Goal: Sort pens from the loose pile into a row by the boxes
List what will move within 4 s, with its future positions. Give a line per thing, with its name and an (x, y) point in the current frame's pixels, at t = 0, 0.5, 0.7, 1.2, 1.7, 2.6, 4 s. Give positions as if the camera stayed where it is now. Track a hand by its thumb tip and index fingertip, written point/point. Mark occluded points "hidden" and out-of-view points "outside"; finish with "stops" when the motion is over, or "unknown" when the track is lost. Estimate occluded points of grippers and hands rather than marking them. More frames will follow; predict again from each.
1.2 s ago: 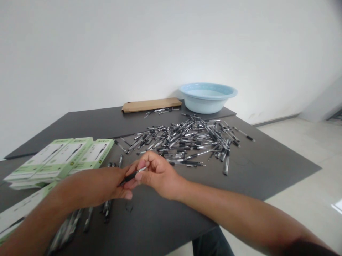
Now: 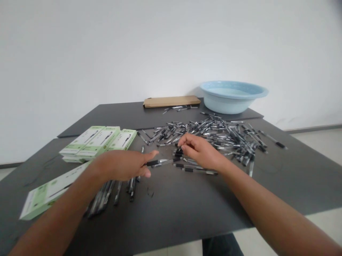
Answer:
clear pen with black grip: (153, 163) (155, 160) (156, 160) (158, 163) (158, 165) (159, 168) (136, 183)
left hand: (148, 172)/(156, 151) (150, 172)/(156, 152) (151, 172)/(156, 153) (153, 175)/(158, 157) (152, 176)/(158, 159) (152, 175)/(158, 163) (143, 174)/(148, 141)
right hand: (183, 147)/(180, 147) (177, 158)/(172, 158) (177, 159)/(170, 159) (170, 164)/(164, 161) (167, 168)/(165, 168) (167, 171)/(167, 172) (146, 150)/(150, 159)

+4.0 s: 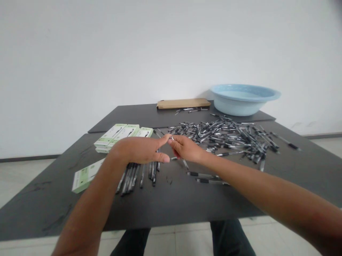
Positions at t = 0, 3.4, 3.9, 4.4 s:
clear pen with black grip: hidden (180, 153) (182, 152) (192, 137)
left hand: (168, 159)/(168, 135) (163, 158)/(169, 142) (168, 160)/(170, 146) unknown
right hand: (168, 142)/(169, 151) (192, 129)/(189, 131) (186, 154)/(185, 152) (190, 139)/(187, 138)

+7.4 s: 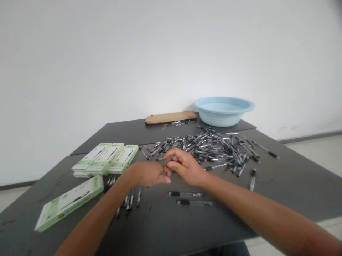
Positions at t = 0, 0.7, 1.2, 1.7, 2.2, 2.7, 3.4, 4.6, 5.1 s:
clear pen with black grip: (172, 161) (168, 163) (164, 160) (165, 164) (167, 167) (170, 171) (172, 175) (164, 167) (161, 165)
clear pen with black grip: (253, 180) (253, 180) (253, 180) (251, 186) (243, 173) hidden hidden hidden hidden
right hand: (168, 164)/(166, 160) (167, 172)/(164, 174) (182, 152)/(179, 153) (240, 171)/(246, 167) (242, 168)/(239, 162) (209, 152)/(205, 149) (201, 179)/(201, 175) (197, 148)/(193, 144) (189, 148)/(185, 150)

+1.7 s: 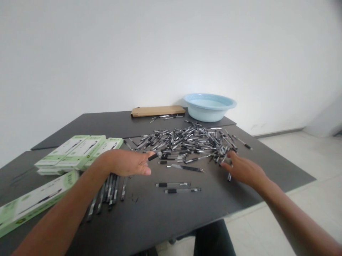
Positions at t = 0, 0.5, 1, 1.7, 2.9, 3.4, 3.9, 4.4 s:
clear pen with black grip: (152, 156) (153, 159) (157, 163) (159, 168) (153, 158) (151, 155) (152, 156) (154, 157)
thin pen ink refill: hidden hidden hidden hidden (182, 134) (182, 135) (181, 139) (178, 141)
clear pen with black grip: (230, 174) (225, 163) hidden hidden hidden hidden hidden hidden
right hand: (222, 161)/(227, 158) (223, 158)/(222, 153) (195, 145)/(192, 142) (187, 170)/(187, 166) (185, 141)/(181, 136) (178, 139)/(174, 141) stops

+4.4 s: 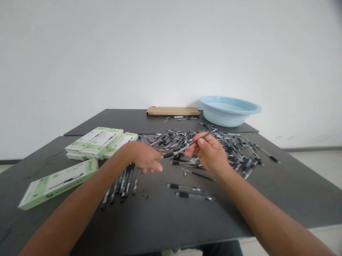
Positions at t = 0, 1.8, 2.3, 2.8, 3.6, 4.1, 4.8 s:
clear pen with black grip: (168, 155) hidden (161, 147) (161, 148) (162, 148) (164, 151) (166, 155)
right hand: (199, 139)/(195, 140) (205, 137)/(202, 137) (195, 147)/(192, 145) (190, 143)/(188, 143) (191, 168)/(188, 167) (185, 173)/(183, 172) (186, 167)/(183, 165)

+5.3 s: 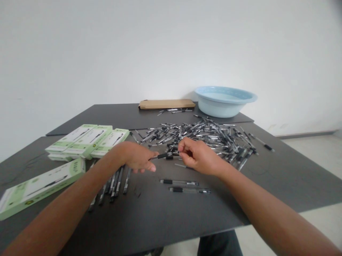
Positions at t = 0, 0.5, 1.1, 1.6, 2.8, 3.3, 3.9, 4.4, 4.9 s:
clear pen with black grip: (162, 156) (163, 157) (164, 158) (165, 159) (165, 160) (165, 160) stops
left hand: (155, 169)/(159, 154) (156, 170)/(159, 156) (155, 171)/(158, 159) (156, 172)/(159, 161) (156, 173)/(158, 163) (156, 174)/(158, 164) (156, 174)/(158, 166) stops
right hand: (184, 155)/(181, 153) (182, 157)/(179, 154) (183, 157)/(180, 154) (183, 158)/(180, 155) (177, 164)/(174, 155) (176, 164)/(174, 157) (176, 164)/(177, 161) (175, 166)/(175, 159) (177, 164)/(175, 161)

